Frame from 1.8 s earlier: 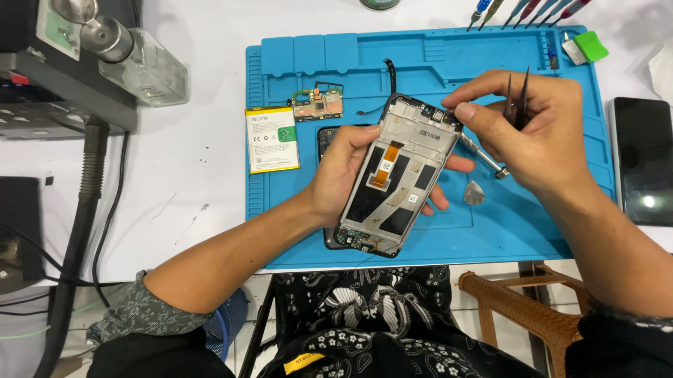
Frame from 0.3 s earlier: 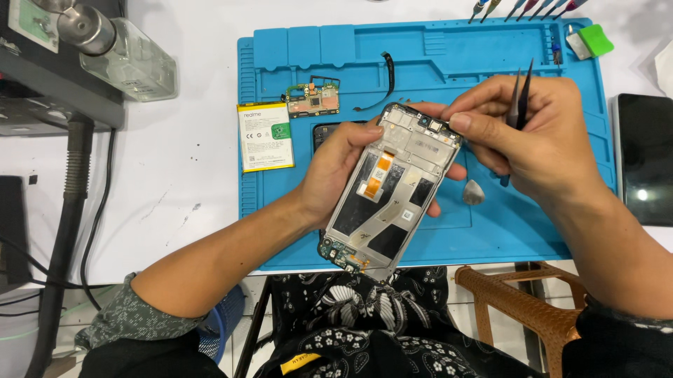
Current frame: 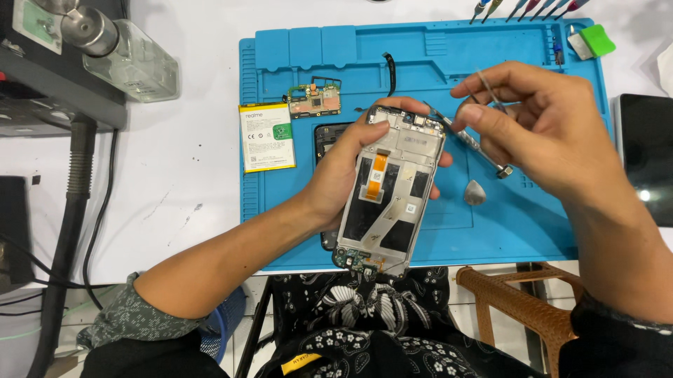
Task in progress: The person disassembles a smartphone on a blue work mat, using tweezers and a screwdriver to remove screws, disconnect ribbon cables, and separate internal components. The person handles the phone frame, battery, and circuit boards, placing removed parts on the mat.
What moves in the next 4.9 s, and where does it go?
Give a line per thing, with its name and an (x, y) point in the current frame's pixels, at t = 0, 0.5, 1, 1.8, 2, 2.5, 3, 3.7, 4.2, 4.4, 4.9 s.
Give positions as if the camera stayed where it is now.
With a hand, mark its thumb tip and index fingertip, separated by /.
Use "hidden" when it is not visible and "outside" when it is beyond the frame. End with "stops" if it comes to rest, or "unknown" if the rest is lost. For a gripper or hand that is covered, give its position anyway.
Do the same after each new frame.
dark metal tweezers: (500, 103) (487, 142) (484, 148) (480, 156) (453, 150) (443, 146) (443, 147) (441, 146) (450, 145) (474, 154) (480, 156)
tiny square metal phone component: (420, 121) (414, 118) (415, 123) (412, 124) (411, 124) (406, 118) (408, 120) (402, 119) (407, 121) (415, 116) (415, 119)
small charging port circuit board: (357, 261) (374, 258) (374, 262) (388, 266) (392, 271) (395, 270) (400, 268) (398, 268) (399, 272) (395, 271) (392, 269)
left hand: (391, 129)/(424, 120) (382, 121)/(415, 118) (386, 125)/(423, 123) (398, 142)/(426, 134) (383, 133)/(417, 125) (375, 130)/(411, 115) (382, 135)/(412, 118) (378, 135)/(408, 116) (379, 136)/(409, 118) (378, 133)/(410, 114) (375, 130)/(409, 113)
right hand: (461, 119)/(461, 104) (459, 146)/(439, 118) (458, 155)/(439, 126) (455, 164)/(436, 135) (446, 158)/(433, 126) (439, 151)/(433, 120) (441, 155)/(434, 126) (441, 151)/(430, 124) (439, 148)/(432, 120) (446, 139)/(435, 116) (441, 142)/(438, 132)

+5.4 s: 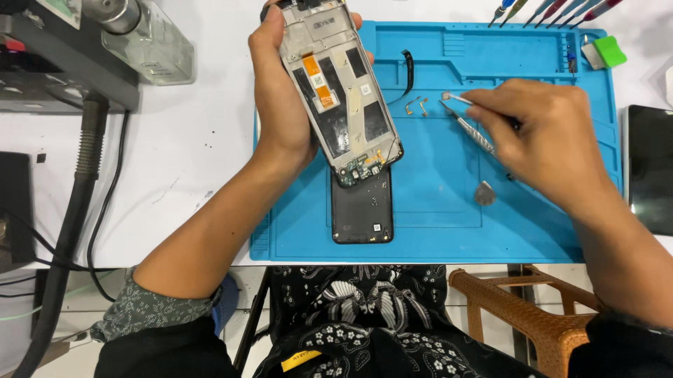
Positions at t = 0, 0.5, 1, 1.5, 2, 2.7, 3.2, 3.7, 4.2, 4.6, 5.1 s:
phone display frame with orange ribbon cable: (336, 87) (333, 92) (350, 106) (400, 163) (404, 165) (389, 145) (357, 111) (346, 104) (347, 105) (347, 105) (356, 113)
dark metal tweezers: (497, 113) (484, 117) (471, 120) (524, 134) (517, 137) (530, 127) (531, 94) (531, 65) (485, 45) (500, 53) (533, 131)
tiny square metal phone component: (446, 96) (426, 112) (408, 125) stops
thin black antenna cable: (387, 118) (305, 176) (337, 167) (441, 197) (445, 186) (457, 136) (434, 146) (465, 163) (429, 141) stops
silver precision screwdriver: (476, 138) (476, 138) (476, 138) (476, 138) (476, 138) (476, 138) (476, 138) (476, 138) (476, 138) (476, 138) (518, 140)
small charging port circuit board: (357, 171) (355, 175) (353, 188) (370, 236) (374, 233) (373, 218) (357, 189) (350, 181) (351, 181) (352, 182) (357, 190)
left hand: (276, 22)/(337, 17) (273, 23)/(349, 28) (302, 28)/(352, 18) (381, 85)/(438, 90) (392, 91)/(445, 97) (367, 70)/(417, 71) (314, 36)/(371, 30) (300, 29)/(356, 25) (301, 31)/(356, 23) (301, 30)/(356, 25) (317, 40)/(371, 31)
right hand: (471, 114)/(466, 104) (441, 142)/(414, 122) (457, 127)/(448, 103) (476, 117)/(479, 96) (461, 128)/(462, 123) (480, 133)/(484, 139) (512, 99)/(519, 104) (502, 76)/(503, 79) (458, 65)/(460, 63) (464, 67)/(472, 64) (519, 142)/(548, 163)

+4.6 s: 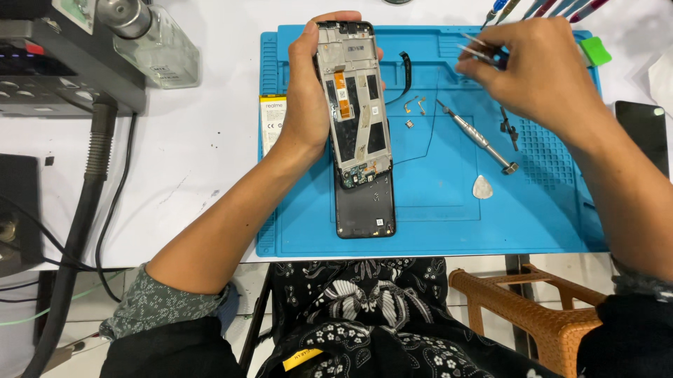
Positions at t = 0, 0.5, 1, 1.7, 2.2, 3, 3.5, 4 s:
phone display frame with orange ribbon cable: (353, 103) (362, 110) (388, 134) (400, 154) (395, 148) (363, 95) (383, 158) (406, 171)
dark metal tweezers: (494, 55) (527, 127) (567, 117) (434, 154) (435, 174) (461, 143) (498, 112) (513, 83)
silver precision screwdriver: (476, 136) (514, 135) (541, 153) (529, 142) (529, 142) (529, 142) hidden hidden
small charging port circuit board: (359, 175) (363, 183) (368, 210) (377, 221) (373, 217) (382, 172) (456, 170) (456, 135)
left hand: (311, 33)/(362, 28) (326, 41)/(376, 33) (358, 62)/(422, 57) (383, 87)/(436, 85) (374, 81)/(427, 81) (295, 30)/(382, 25) (354, 38)/(424, 77) (433, 126)/(470, 135)
right hand: (460, 68)/(468, 65) (515, 139)/(542, 158) (531, 121)/(562, 130) (410, 137)/(397, 127) (425, 149)/(409, 159) (424, 152)/(418, 161) (455, 114)/(444, 140) (475, 97)/(466, 90)

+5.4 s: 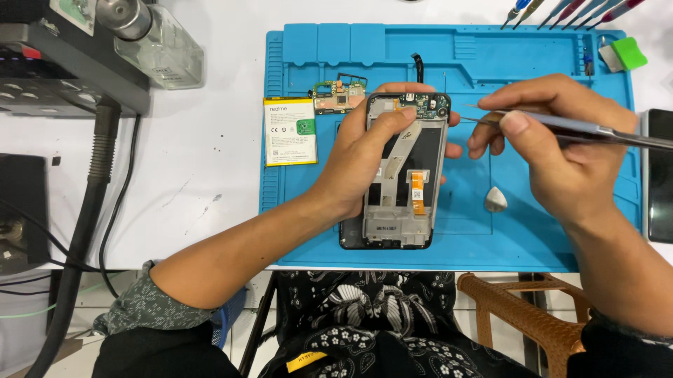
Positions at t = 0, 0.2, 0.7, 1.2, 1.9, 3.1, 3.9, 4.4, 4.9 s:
dark metal tweezers: (573, 128) (563, 144) (542, 162) (527, 171) (558, 140) (543, 157) (533, 126) stops
left hand: (415, 114)/(434, 98) (411, 118)/(429, 99) (410, 118)/(428, 100) (412, 117)/(430, 98) (412, 114)/(431, 97) (413, 117)/(433, 97) (424, 126)/(416, 91) (432, 129)/(417, 100) (431, 129)/(419, 98)
right hand: (505, 119)/(486, 108) (481, 124)/(479, 111) (471, 133)/(470, 121) (469, 144)/(467, 125) (470, 138)/(475, 126) (461, 153)/(463, 131) (482, 139)/(470, 119) (487, 135)/(469, 121) (491, 131)/(472, 121)

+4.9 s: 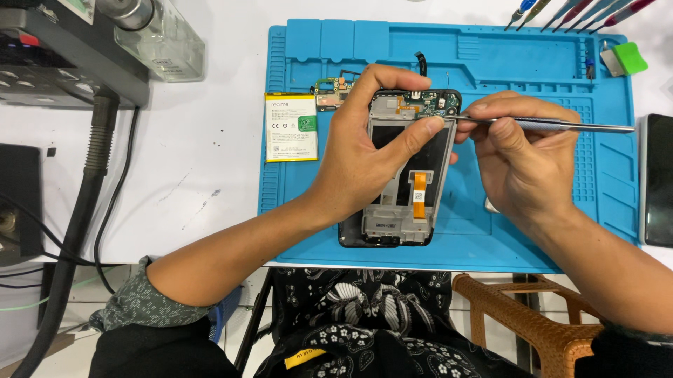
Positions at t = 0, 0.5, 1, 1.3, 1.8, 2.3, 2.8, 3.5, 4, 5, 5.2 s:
phone display frame with orange ribbon cable: (410, 167) (411, 165) (411, 166) (410, 163) (408, 162) (414, 172) (386, 133) (384, 141) (408, 169) (407, 177) (405, 180)
dark metal tweezers: (540, 123) (539, 119) (539, 118) (546, 120) (600, 95) (574, 106) (638, 54) (500, 73) (506, 94) (600, 67) (589, 76)
small charging port circuit board: (435, 102) (435, 100) (436, 102) (434, 100) (434, 105) (446, 119) (531, 52) (462, 106) (464, 106) (471, 103) (471, 103)
left hand: (438, 127)/(426, 96) (434, 123)/(424, 92) (438, 127)/(423, 96) (434, 125)/(425, 95) (437, 128)/(431, 107) (448, 142)/(443, 113) (407, 82)/(390, 29) (358, 50)/(391, 49) (380, 85)/(429, 87) (453, 163)/(446, 128) (457, 162)/(440, 129)
right hand: (497, 131)/(477, 120) (497, 128)/(478, 118) (500, 126)/(478, 118) (495, 127)/(475, 116) (586, 80)/(535, 112) (467, 127)/(468, 113) (551, 65)/(566, 73) (477, 104)/(489, 105) (467, 112)/(454, 112) (605, 79)/(545, 102) (570, 93)/(525, 100)

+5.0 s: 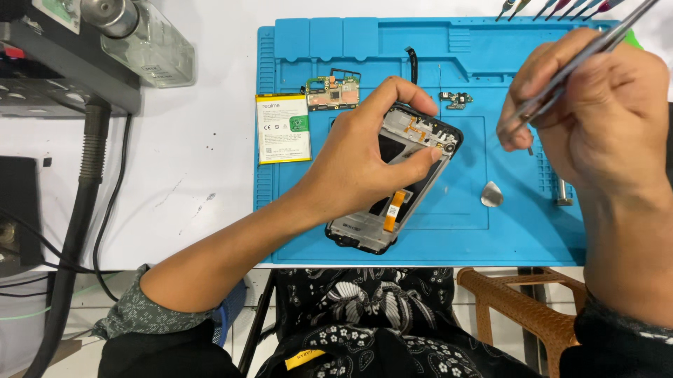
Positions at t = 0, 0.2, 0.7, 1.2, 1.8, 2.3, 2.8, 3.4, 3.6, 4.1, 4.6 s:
phone display frame with orange ribbon cable: (393, 176) (393, 179) (392, 182) (386, 180) (389, 177) (399, 181) (406, 172) (410, 173) (413, 173) stops
dark metal tweezers: (584, 58) (573, 67) (563, 68) (562, 88) (552, 129) (560, 116) (563, 136) (561, 139) (564, 136) (574, 158) (580, 184)
left hand: (440, 161)/(431, 125) (444, 159)/(426, 127) (447, 162)/(425, 128) (441, 172)/(428, 134) (437, 165)/(422, 130) (443, 178)/(431, 144) (441, 178)/(439, 147) (440, 183)/(440, 149) (441, 185)/(442, 152) stops
right hand: (587, 71)/(532, 95) (554, 86)/(511, 94) (495, 114)/(488, 100) (484, 135)/(482, 124) (467, 167)/(467, 152) (483, 160)/(479, 146) (488, 171)/(479, 162) (493, 170)/(481, 159) (494, 172)/(484, 163) (518, 174)/(493, 172) (499, 183)/(485, 198)

